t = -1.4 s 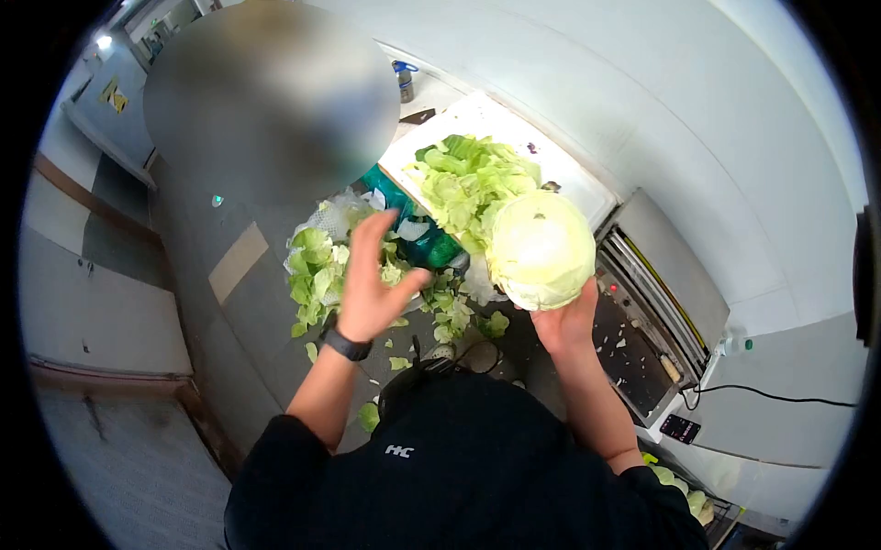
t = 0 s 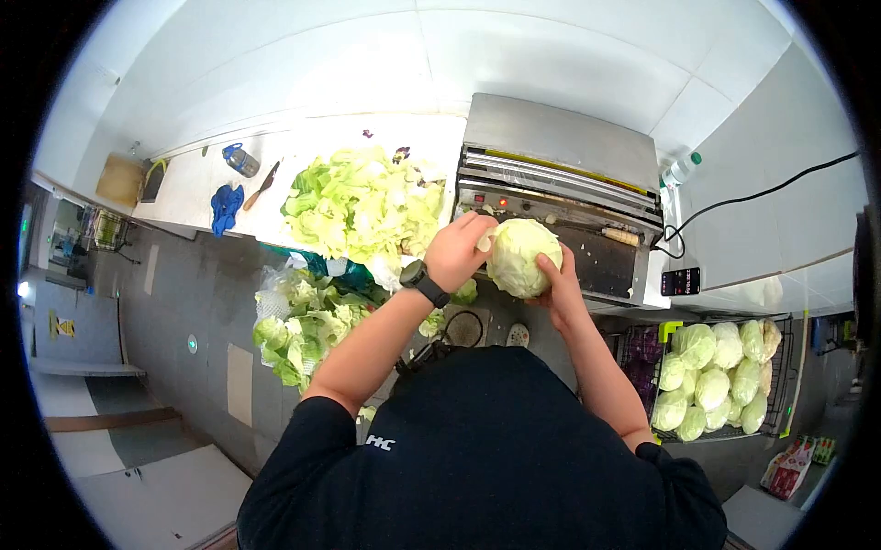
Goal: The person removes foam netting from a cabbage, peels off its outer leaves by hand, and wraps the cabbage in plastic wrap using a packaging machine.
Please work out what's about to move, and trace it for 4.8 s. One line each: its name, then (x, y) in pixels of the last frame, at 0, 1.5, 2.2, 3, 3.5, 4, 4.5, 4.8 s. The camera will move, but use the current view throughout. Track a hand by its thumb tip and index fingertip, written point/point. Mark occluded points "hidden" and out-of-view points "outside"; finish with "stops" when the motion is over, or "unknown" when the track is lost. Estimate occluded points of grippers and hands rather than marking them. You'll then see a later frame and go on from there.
pale green cabbage head: (523, 257) (524, 258) (501, 254) (479, 262) (488, 259) (482, 271) (488, 263) (489, 260)
left hand: (491, 232)/(492, 219) (486, 234)/(484, 225) (389, 285)/(388, 244) (432, 280)/(460, 277) (436, 283)/(449, 286) (437, 302)/(439, 303) (439, 295)/(450, 292) (438, 293)/(450, 287)
right hand: (540, 251)/(552, 238) (550, 257)/(553, 231) (550, 230)/(499, 232) (529, 239)/(487, 239) (536, 235)/(495, 238) (528, 243)/(487, 243) (535, 235)/(488, 236) (540, 234)/(491, 237)

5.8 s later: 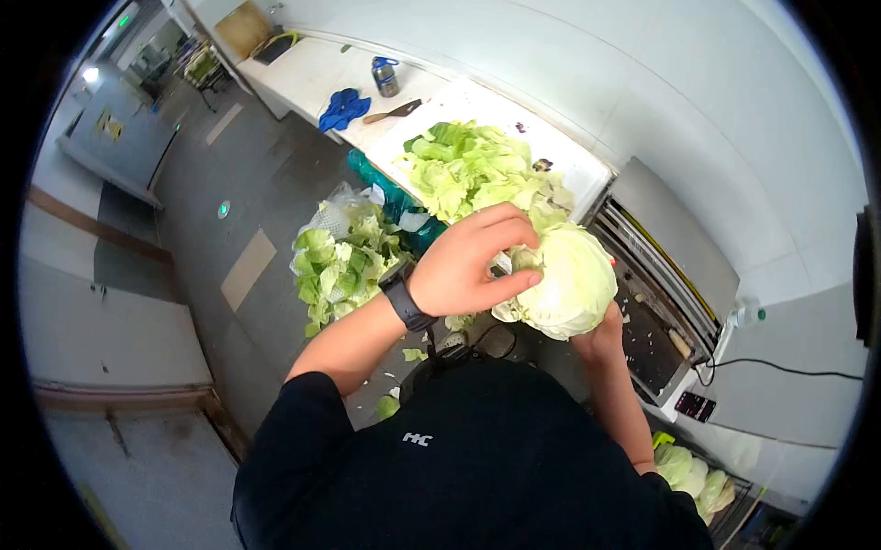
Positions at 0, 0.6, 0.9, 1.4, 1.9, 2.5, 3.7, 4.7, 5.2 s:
pale green cabbage head: (564, 280) (583, 285) (615, 309) (625, 309) (616, 310) (612, 303) (641, 337) stops
left hand: (532, 274)/(533, 246) (571, 290)/(583, 223) (605, 324)/(625, 281) (611, 301)/(624, 295) (587, 274)/(599, 277) (595, 274)/(606, 267) (529, 278)/(528, 257) (626, 329)/(649, 317) (629, 315)/(641, 315)
right hand: (609, 292)/(575, 254) (594, 319)/(621, 253) (596, 329)/(632, 291) (604, 326)/(641, 296) (613, 318)/(644, 294) (598, 314)/(627, 282) (627, 355)/(673, 322) (614, 362)/(665, 322) (616, 362)/(666, 319)

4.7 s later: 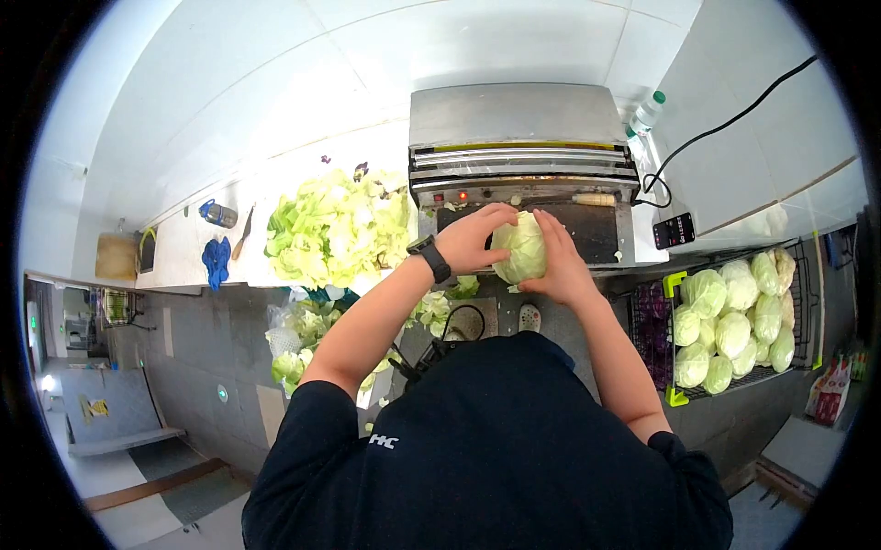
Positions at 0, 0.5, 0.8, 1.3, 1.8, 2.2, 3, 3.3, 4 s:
pale green cabbage head: (520, 247) (519, 247) (516, 249) (513, 249) (500, 256) (505, 254) (510, 256) (515, 252) (519, 249)
large outer cabbage leaf: hidden hidden hidden (483, 251) (463, 251) (476, 260) (477, 273) (480, 269) (485, 266)
left hand: (503, 250)/(516, 220) (494, 236)/(504, 226) (507, 238)/(498, 225) (492, 237)/(488, 229) (452, 244)/(448, 239) (488, 232)/(482, 217) (479, 249)/(487, 226) (486, 243)/(494, 218) (492, 249)/(504, 222)
right hand: (525, 283)/(537, 208) (526, 283)/(536, 205) (523, 284)/(530, 207) (522, 284)/(526, 206) (518, 287)/(495, 224) (524, 285)/(500, 226) (524, 289)/(504, 232) (526, 287)/(514, 226) (525, 278)/(523, 216)

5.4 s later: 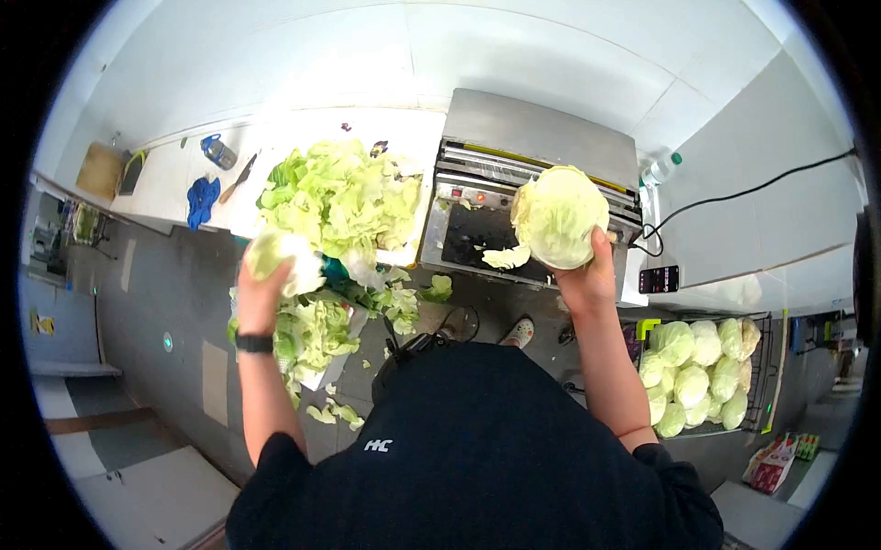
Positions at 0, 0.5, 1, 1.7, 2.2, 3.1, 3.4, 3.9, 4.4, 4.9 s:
pale green cabbage head: (562, 217) (539, 241) (547, 254) (539, 249) (543, 246) (538, 248) stops
left hand: (294, 263)/(275, 233) (512, 263)/(516, 219) (532, 262)/(534, 231) (529, 257)/(526, 235) (474, 282)/(478, 272) (525, 242)/(527, 221) (528, 240)/(528, 227) (507, 255)/(508, 251) (494, 243)/(501, 227) (526, 231)/(526, 223)
right hand: (594, 226)/(578, 196) (542, 244)/(571, 223) (548, 254)/(571, 242) (553, 238)/(567, 231) (567, 234)/(570, 235) (548, 236)/(565, 231) (550, 237)/(562, 233) (560, 233)/(563, 232) (546, 238)/(558, 236) (553, 242)/(556, 236)

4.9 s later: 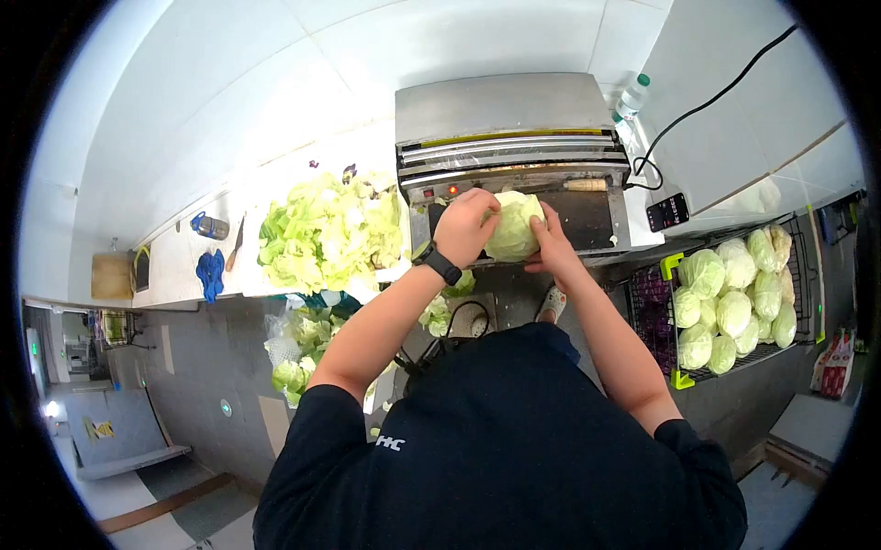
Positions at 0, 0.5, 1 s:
left hand: (496, 213)/(494, 205) (495, 216)/(495, 208) (386, 320)/(385, 308)
right hand: (532, 214)/(537, 204) (528, 211)/(537, 195) (512, 225)/(538, 190)

